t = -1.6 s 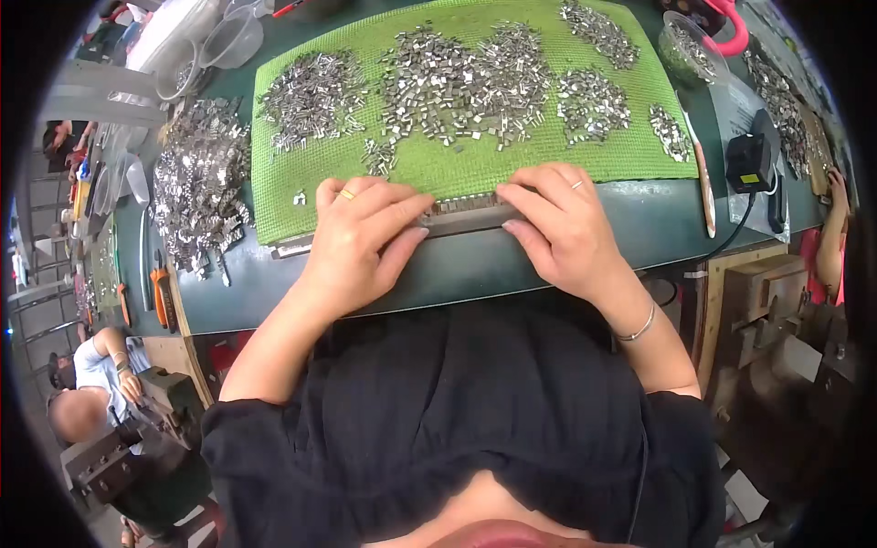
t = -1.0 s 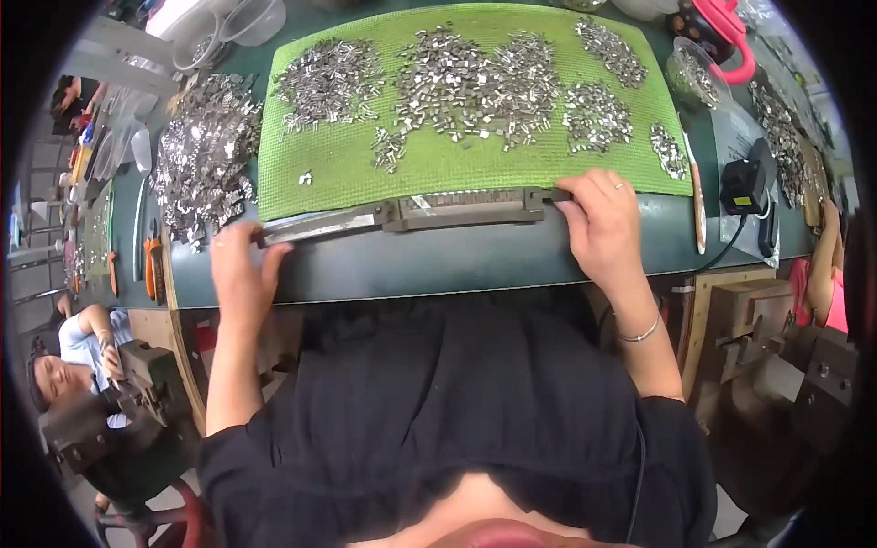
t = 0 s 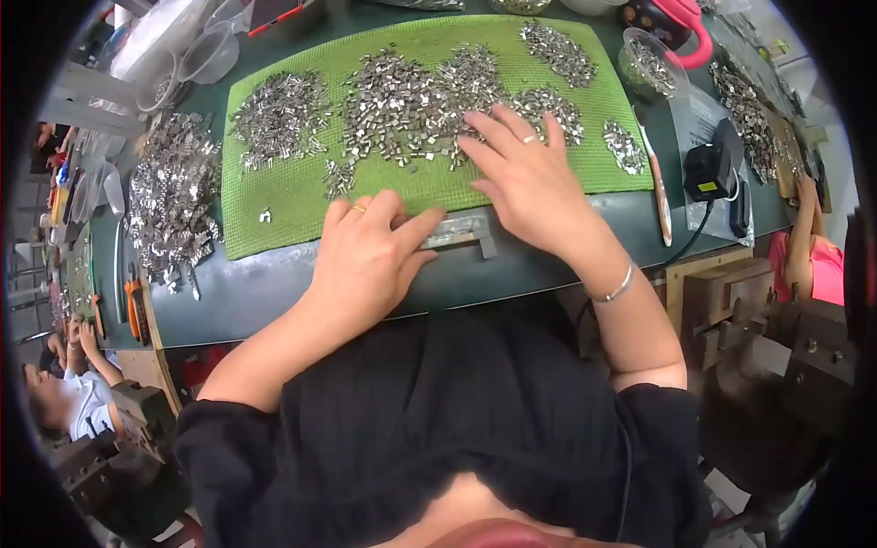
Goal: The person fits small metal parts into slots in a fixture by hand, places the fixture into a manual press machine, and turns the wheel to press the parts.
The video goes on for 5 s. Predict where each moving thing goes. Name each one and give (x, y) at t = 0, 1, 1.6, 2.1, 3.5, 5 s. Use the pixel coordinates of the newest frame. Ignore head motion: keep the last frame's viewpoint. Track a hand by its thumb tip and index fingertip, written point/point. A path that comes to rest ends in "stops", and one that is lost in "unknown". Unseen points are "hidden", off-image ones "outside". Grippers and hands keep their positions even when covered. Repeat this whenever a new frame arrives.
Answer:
left hand: (420, 252)/(432, 206) (431, 187)/(430, 179) (436, 234)/(437, 229) (442, 237)/(442, 229) (431, 237)/(433, 228) (324, 216)/(324, 206)
right hand: (485, 179)/(467, 141) (498, 180)/(492, 168) (498, 173)/(494, 168) (511, 190)/(507, 188) (470, 253)/(456, 221) (556, 55)/(558, 48)

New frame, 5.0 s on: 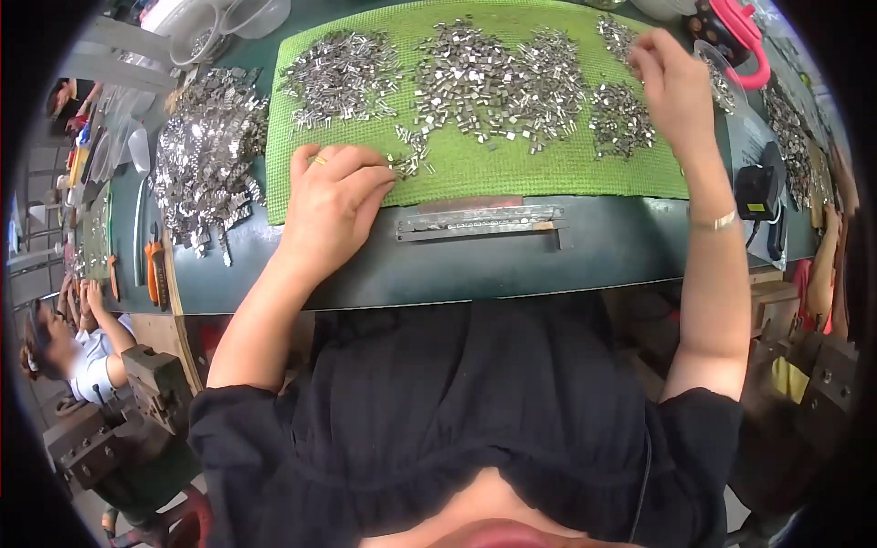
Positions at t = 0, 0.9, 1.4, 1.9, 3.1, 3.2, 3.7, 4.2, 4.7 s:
slotted steel sliding fixture: (480, 222) (480, 222) (480, 222) (484, 222) (459, 221) stops
left hand: (382, 186)/(384, 176) (363, 170)/(362, 161) (441, 228)/(448, 218) (438, 236)/(448, 221) (387, 185)/(386, 175) (384, 196)/(386, 186) (427, 227)/(425, 222) (426, 240)/(431, 226) (398, 167)/(399, 156)
right hand: (632, 54)/(633, 47) (540, 212)/(540, 212) (546, 227)/(549, 218) (539, 235)/(543, 213) (440, 173)/(447, 176) (446, 183)/(451, 187) (446, 178)/(454, 176) (477, 220)/(476, 215) (488, 234)/(485, 227)

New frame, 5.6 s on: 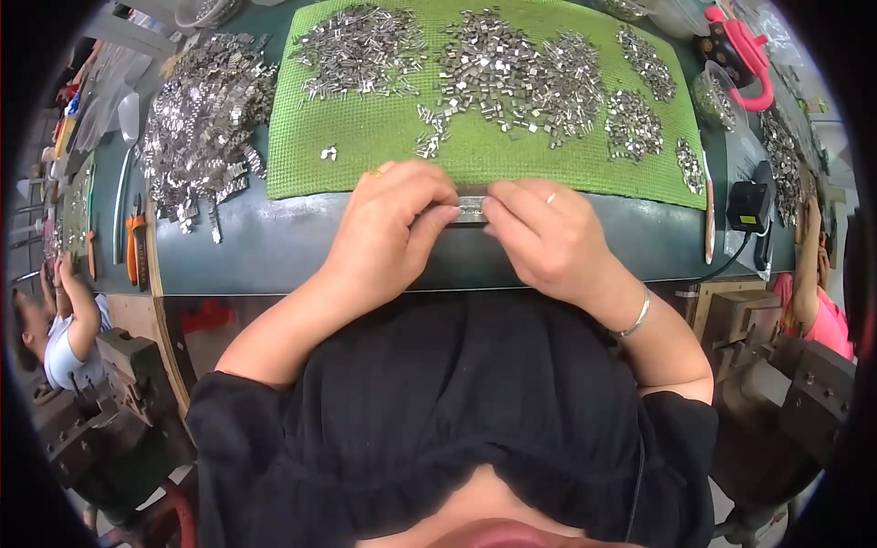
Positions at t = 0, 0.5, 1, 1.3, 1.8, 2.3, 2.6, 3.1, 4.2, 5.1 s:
left hand: (449, 211)/(446, 206) (444, 218)/(450, 206) (394, 141)/(403, 129) (419, 138)/(418, 132) (452, 212)/(454, 206) (449, 220)/(461, 205) (470, 224)/(478, 208) (459, 212)/(464, 203) (418, 162)/(411, 152) (520, 191)/(532, 180)
right hand: (498, 229)/(496, 217) (443, 142)/(453, 139) (470, 148)/(480, 148) (488, 202)/(497, 201) (488, 234)/(492, 226) (506, 201)/(502, 199) (518, 192)/(507, 189) (509, 197)/(504, 198) (500, 252)/(492, 202) (533, 166)/(544, 210)

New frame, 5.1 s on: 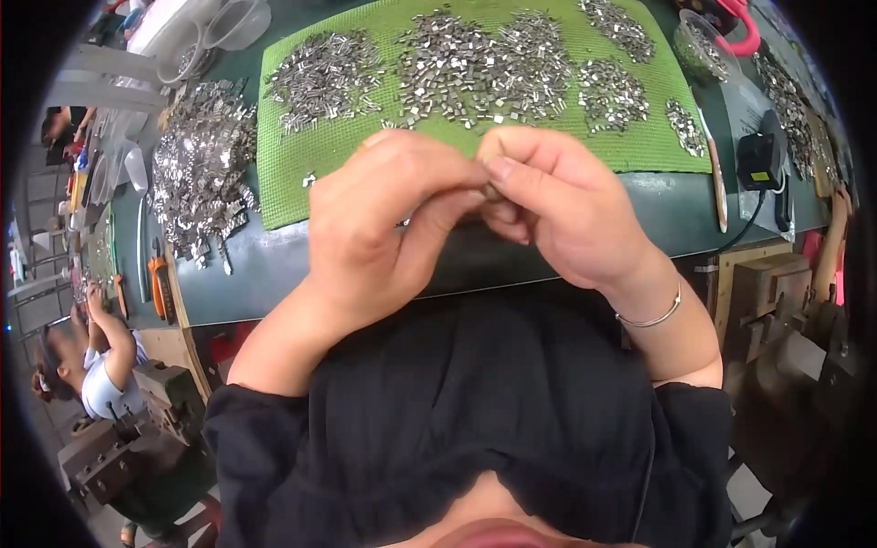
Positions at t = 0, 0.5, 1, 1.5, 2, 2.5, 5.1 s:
slotted steel sliding fixture: (459, 210) (459, 210) (466, 207) (460, 210) (751, 313) (763, 290) (764, 268)
left hand: (474, 188)/(476, 175) (438, 212)/(430, 208) (439, 228)/(446, 208) (392, 233)/(373, 209) (763, 276)/(777, 254) (731, 353)/(769, 262) (758, 302)/(778, 249)
right hand: (478, 160)/(499, 203) (551, 151)/(545, 145) (546, 197)/(541, 173) (535, 244)/(529, 189) (729, 374)/(746, 371) (743, 378)/(777, 396) unknown

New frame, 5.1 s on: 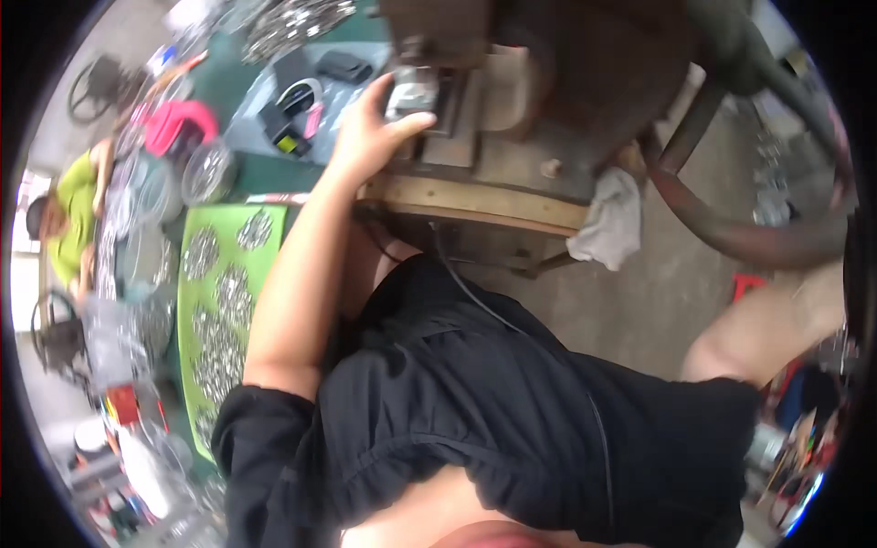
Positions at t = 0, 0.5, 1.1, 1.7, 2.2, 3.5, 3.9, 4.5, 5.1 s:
slotted steel sliding fixture: (412, 96) (430, 79) (317, 374) (309, 343) (315, 402) (314, 412) stops
left hand: (432, 121)/(390, 77) (422, 110)/(396, 117) (303, 419)/(251, 438) (294, 383)/(274, 381) (292, 500)/(272, 520) (271, 468)/(271, 468) (276, 467)/(274, 465) (277, 472)/(277, 471) (290, 432)/(277, 431)

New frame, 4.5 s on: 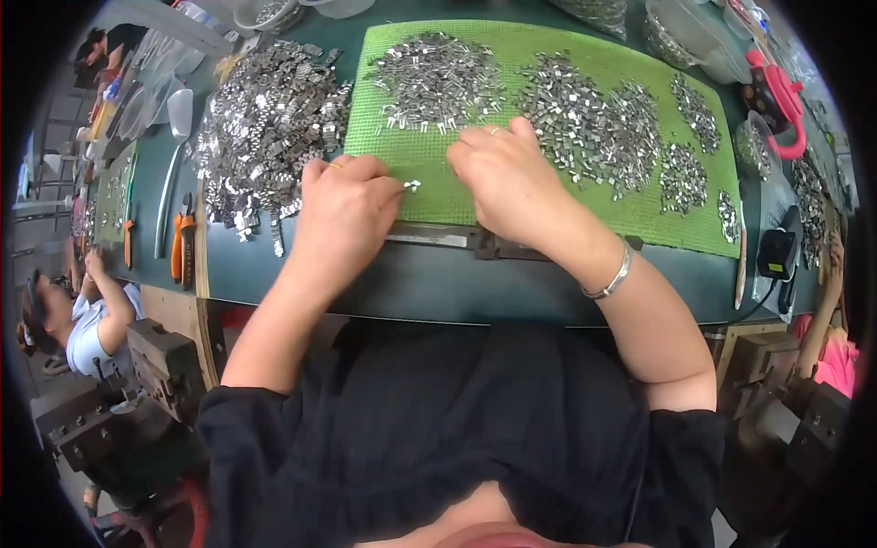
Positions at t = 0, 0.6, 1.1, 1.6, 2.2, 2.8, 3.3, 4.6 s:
left hand: (393, 197)/(393, 196) (503, 241)/(516, 230) (414, 204)/(423, 174) (394, 193)/(399, 189) (385, 195)/(382, 195) (415, 199)/(415, 193) (507, 244)/(515, 236) (396, 189)/(396, 182)
right hand: (477, 172)/(471, 176) (549, 246)/(548, 237) (543, 236)/(546, 221) (432, 195)/(430, 199) (464, 193)/(464, 198) (563, 208)/(565, 207) (552, 243)/(550, 237) (434, 190)/(433, 198)

